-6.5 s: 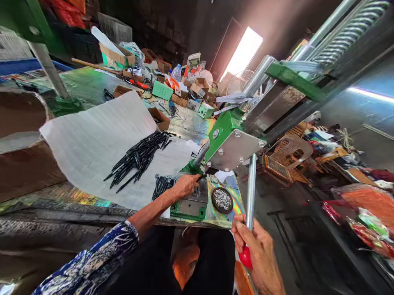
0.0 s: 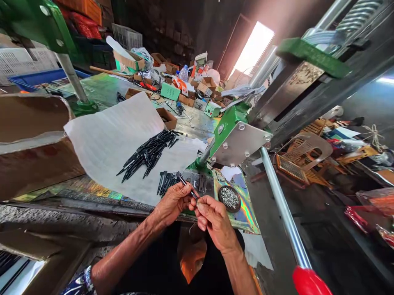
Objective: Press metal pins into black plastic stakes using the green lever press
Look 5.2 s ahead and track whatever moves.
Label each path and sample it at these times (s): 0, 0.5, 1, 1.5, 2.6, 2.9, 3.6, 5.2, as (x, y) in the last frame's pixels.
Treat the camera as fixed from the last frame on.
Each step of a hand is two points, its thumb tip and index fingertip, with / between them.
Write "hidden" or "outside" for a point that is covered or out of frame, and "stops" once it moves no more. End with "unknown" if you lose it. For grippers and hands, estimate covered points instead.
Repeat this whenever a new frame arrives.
metal press lever with red knob: (286, 217) (286, 217) (286, 217) (286, 217) (283, 211) (283, 211) (262, 206) hidden
black plastic stake: (188, 188) (186, 189) (186, 189) (190, 188) (197, 173) (198, 173) (206, 174) (207, 175)
left hand: (193, 186)/(192, 192) (190, 187)/(191, 193) (193, 190)/(192, 194) (197, 192)/(195, 193) (201, 176)/(200, 177) (201, 178)/(200, 179) (201, 181)/(205, 178) (201, 183)/(203, 180)
right hand: (198, 204)/(197, 209) (195, 203)/(194, 209) (196, 204)/(199, 209) (197, 199)/(199, 202) (305, 230)/(294, 217) (294, 230)/(285, 210) (256, 221)/(248, 213) unknown

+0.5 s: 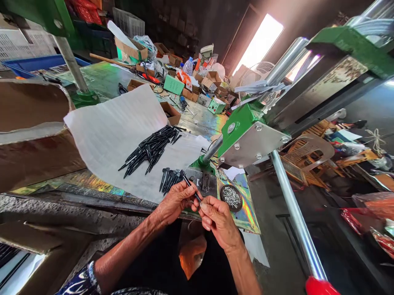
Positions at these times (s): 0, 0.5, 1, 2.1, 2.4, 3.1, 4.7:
metal press lever with red knob: (299, 221) (299, 221) (299, 221) (295, 218) (297, 218) (273, 211) hidden
black plastic stake: (192, 188) (192, 188) (195, 187) (201, 171) (203, 171) (210, 172) (211, 174)
left hand: (197, 187)/(196, 193) (200, 190)/(197, 193) (203, 191)/(199, 192) (205, 175)/(204, 176) (205, 176)/(204, 177) (205, 180)/(208, 177) (204, 181)/(207, 178)
right hand: (201, 204)/(200, 210) (202, 204)/(204, 209) (203, 198)/(204, 201) (320, 239)/(305, 223) (310, 239)/(296, 215) (266, 226)/(256, 217) unknown

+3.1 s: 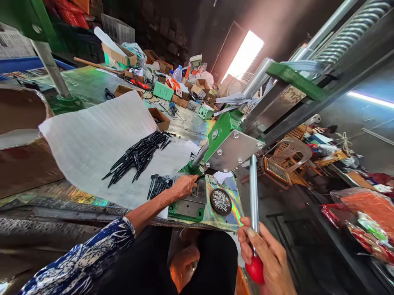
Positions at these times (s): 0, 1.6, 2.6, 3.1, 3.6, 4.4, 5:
metal press lever with red knob: (254, 213) hidden hidden (275, 220) stops
black plastic stake: (199, 178) (201, 179) (160, 186) hidden hidden hidden hidden
black plastic stake: hidden hidden hidden hidden hidden (131, 173) (141, 179)
left hand: (194, 186)/(198, 182) (194, 187)/(196, 184) (160, 193)/(160, 190) (139, 176)/(135, 173) (127, 186)/(129, 186) (137, 183)/(132, 180) (153, 186)/(149, 185)

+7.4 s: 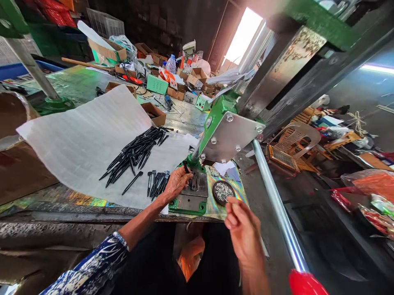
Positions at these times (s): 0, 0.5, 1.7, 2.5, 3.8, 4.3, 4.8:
metal press lever with red knob: (279, 211) (278, 209) (256, 205) (243, 191) hidden hidden (279, 210)
black plastic stake: (187, 170) (190, 170) (199, 171) (200, 171) (161, 171) (150, 183) hidden
left hand: (193, 174)/(190, 175) (195, 175)/(193, 176) (195, 179)/(197, 175) (197, 179)/(198, 176) (162, 181)/(161, 180) (151, 188)/(149, 185) (129, 185)/(130, 183)
right hand: (234, 204)/(231, 199) (295, 238)/(267, 218) (249, 227)/(242, 220) (225, 205)/(228, 204) unknown

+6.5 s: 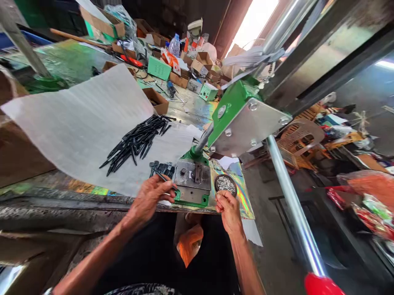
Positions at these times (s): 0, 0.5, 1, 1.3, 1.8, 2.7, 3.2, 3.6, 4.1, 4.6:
metal press lever with red knob: (295, 210) (295, 210) (295, 210) (295, 210) (295, 210) (294, 211) (289, 206) (271, 200) (253, 194) (257, 188)
black plastic stake: (165, 180) (179, 189) (179, 189) (183, 182) (189, 173) (192, 163) (195, 163) (200, 165) (203, 164) (208, 165)
left hand: (174, 182)/(170, 182) (186, 190)/(186, 194) (188, 192)/(184, 191) (192, 187)/(190, 186) (195, 177)/(193, 177) (197, 167)/(196, 167) (196, 169)/(195, 171) (197, 170)/(197, 172) stops

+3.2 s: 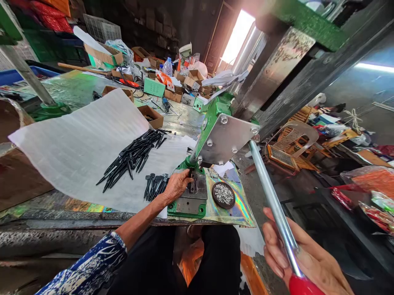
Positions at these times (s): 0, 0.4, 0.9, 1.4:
metal press lever with red knob: (274, 209) (258, 204) (244, 199) (249, 194)
black plastic stake: (190, 173) (195, 174) (198, 173) (203, 173)
right hand: (291, 244)/(267, 215) (251, 231)/(244, 218) (229, 213)/(231, 210) (228, 208)/(233, 205)

